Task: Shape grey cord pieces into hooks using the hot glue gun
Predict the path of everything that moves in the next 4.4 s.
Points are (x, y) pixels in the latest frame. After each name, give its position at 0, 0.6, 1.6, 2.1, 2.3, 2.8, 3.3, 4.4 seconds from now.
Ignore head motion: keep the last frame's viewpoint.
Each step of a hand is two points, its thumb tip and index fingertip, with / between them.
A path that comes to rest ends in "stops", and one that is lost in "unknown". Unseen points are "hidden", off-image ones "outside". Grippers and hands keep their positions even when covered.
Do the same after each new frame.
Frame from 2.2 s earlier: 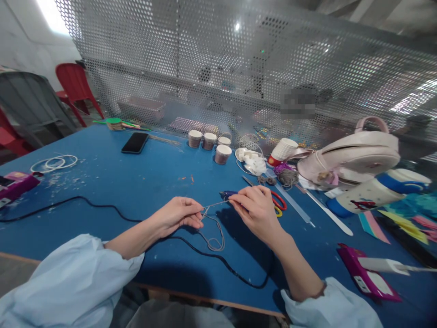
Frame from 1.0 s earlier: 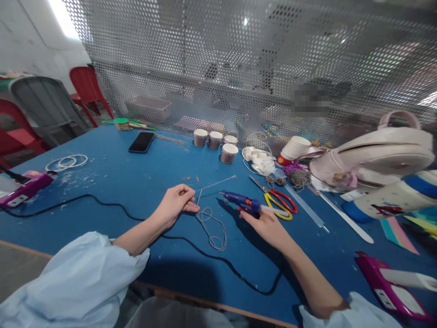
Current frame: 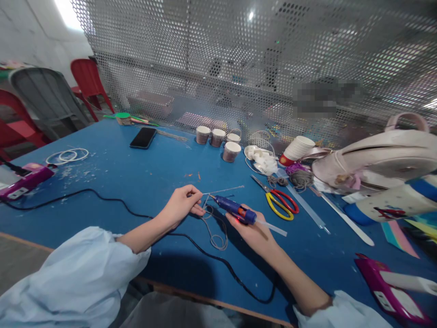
blue hot glue gun: (238, 211) (235, 216) (240, 211) (237, 217) (240, 214) (236, 217) (237, 217) (245, 204)
right hand: (228, 214)/(231, 219) (226, 220)/(231, 226) (228, 214)/(230, 217) (227, 220)/(231, 226) (228, 218)/(230, 222) (227, 220)/(230, 225) (227, 221)/(230, 226) (270, 205)/(265, 192)

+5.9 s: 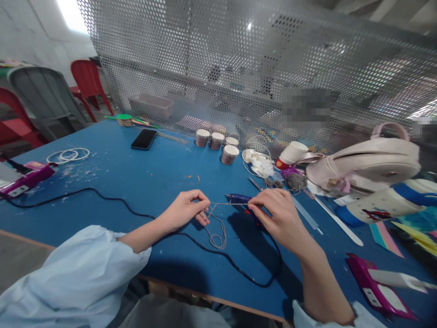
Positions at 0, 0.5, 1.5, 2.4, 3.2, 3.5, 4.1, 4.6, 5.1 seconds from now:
blue hot glue gun: (242, 200) (242, 200) (242, 200) (242, 200) (242, 200) (250, 204) (240, 209) (234, 209) (233, 212)
grey cord wound on thin wire: (212, 213) (213, 214) (212, 214) (211, 213) (202, 206) (202, 205) (204, 209) stops
left hand: (214, 202)/(207, 206) (214, 204)/(208, 207) (213, 205)/(208, 207) (214, 205)/(208, 208) (199, 189)/(196, 190) (198, 188)/(195, 188) (201, 192)/(200, 193) (203, 195)/(203, 196) (204, 196)/(203, 197)
right hand: (253, 205)/(250, 208) (253, 207)/(249, 212) (252, 209)/(247, 209) (252, 206)/(245, 207) (306, 199)/(299, 193) (256, 219)/(250, 210) (234, 216)/(232, 216) (227, 214)/(229, 216) (226, 218)/(230, 221)

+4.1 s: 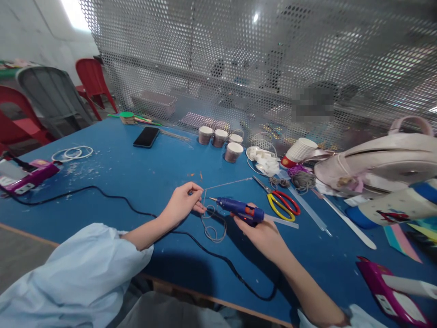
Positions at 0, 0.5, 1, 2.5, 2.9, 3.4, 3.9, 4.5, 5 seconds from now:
blue hot glue gun: (244, 211) (237, 211) (235, 215) (234, 218) stops
right hand: (237, 216)/(235, 216) (230, 214)/(232, 216) (229, 218)/(233, 221) (231, 220)/(235, 225) stops

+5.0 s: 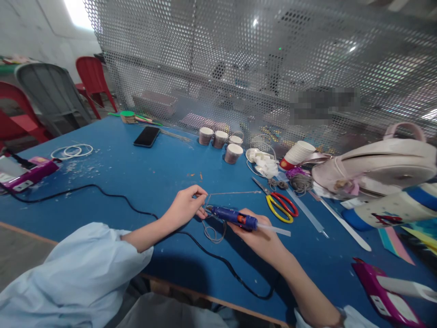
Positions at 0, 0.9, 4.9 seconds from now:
blue hot glue gun: (238, 218) (248, 203) (255, 205)
left hand: (208, 196)/(207, 197) (204, 193)/(204, 194) (201, 190)/(201, 189)
right hand: (231, 222)/(233, 225) (244, 210)/(246, 207) unknown

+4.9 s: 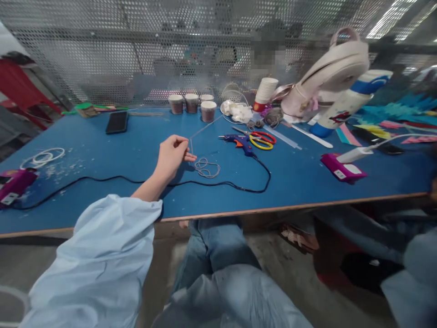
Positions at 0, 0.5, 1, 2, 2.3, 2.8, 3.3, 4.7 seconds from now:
left hand: (189, 145)/(188, 143) (197, 146)/(197, 148) (197, 145)/(198, 146) (200, 150)/(200, 153) (200, 149)/(199, 153) (199, 151)/(198, 154) (199, 151)/(198, 154) (204, 155)/(201, 159)

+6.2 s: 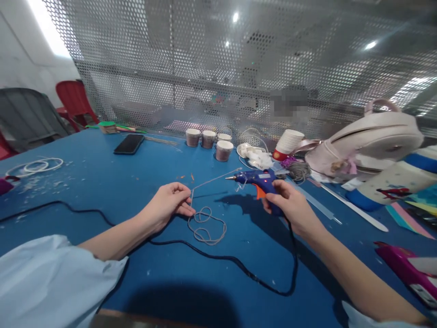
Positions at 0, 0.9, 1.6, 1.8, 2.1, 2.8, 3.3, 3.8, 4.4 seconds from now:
blue hot glue gun: (259, 180) (237, 203) (238, 202) (236, 204) (235, 205) (235, 205) (235, 207) stops
left hand: (193, 192)/(189, 193) (200, 196)/(196, 199) stops
right hand: (265, 193)/(269, 190) (230, 212)/(231, 219) (229, 211)/(234, 219) (228, 213)/(239, 227) (229, 214)/(238, 229) (228, 214)/(234, 228) (228, 215)/(231, 224) (229, 215)/(235, 228) (229, 216)/(229, 222)

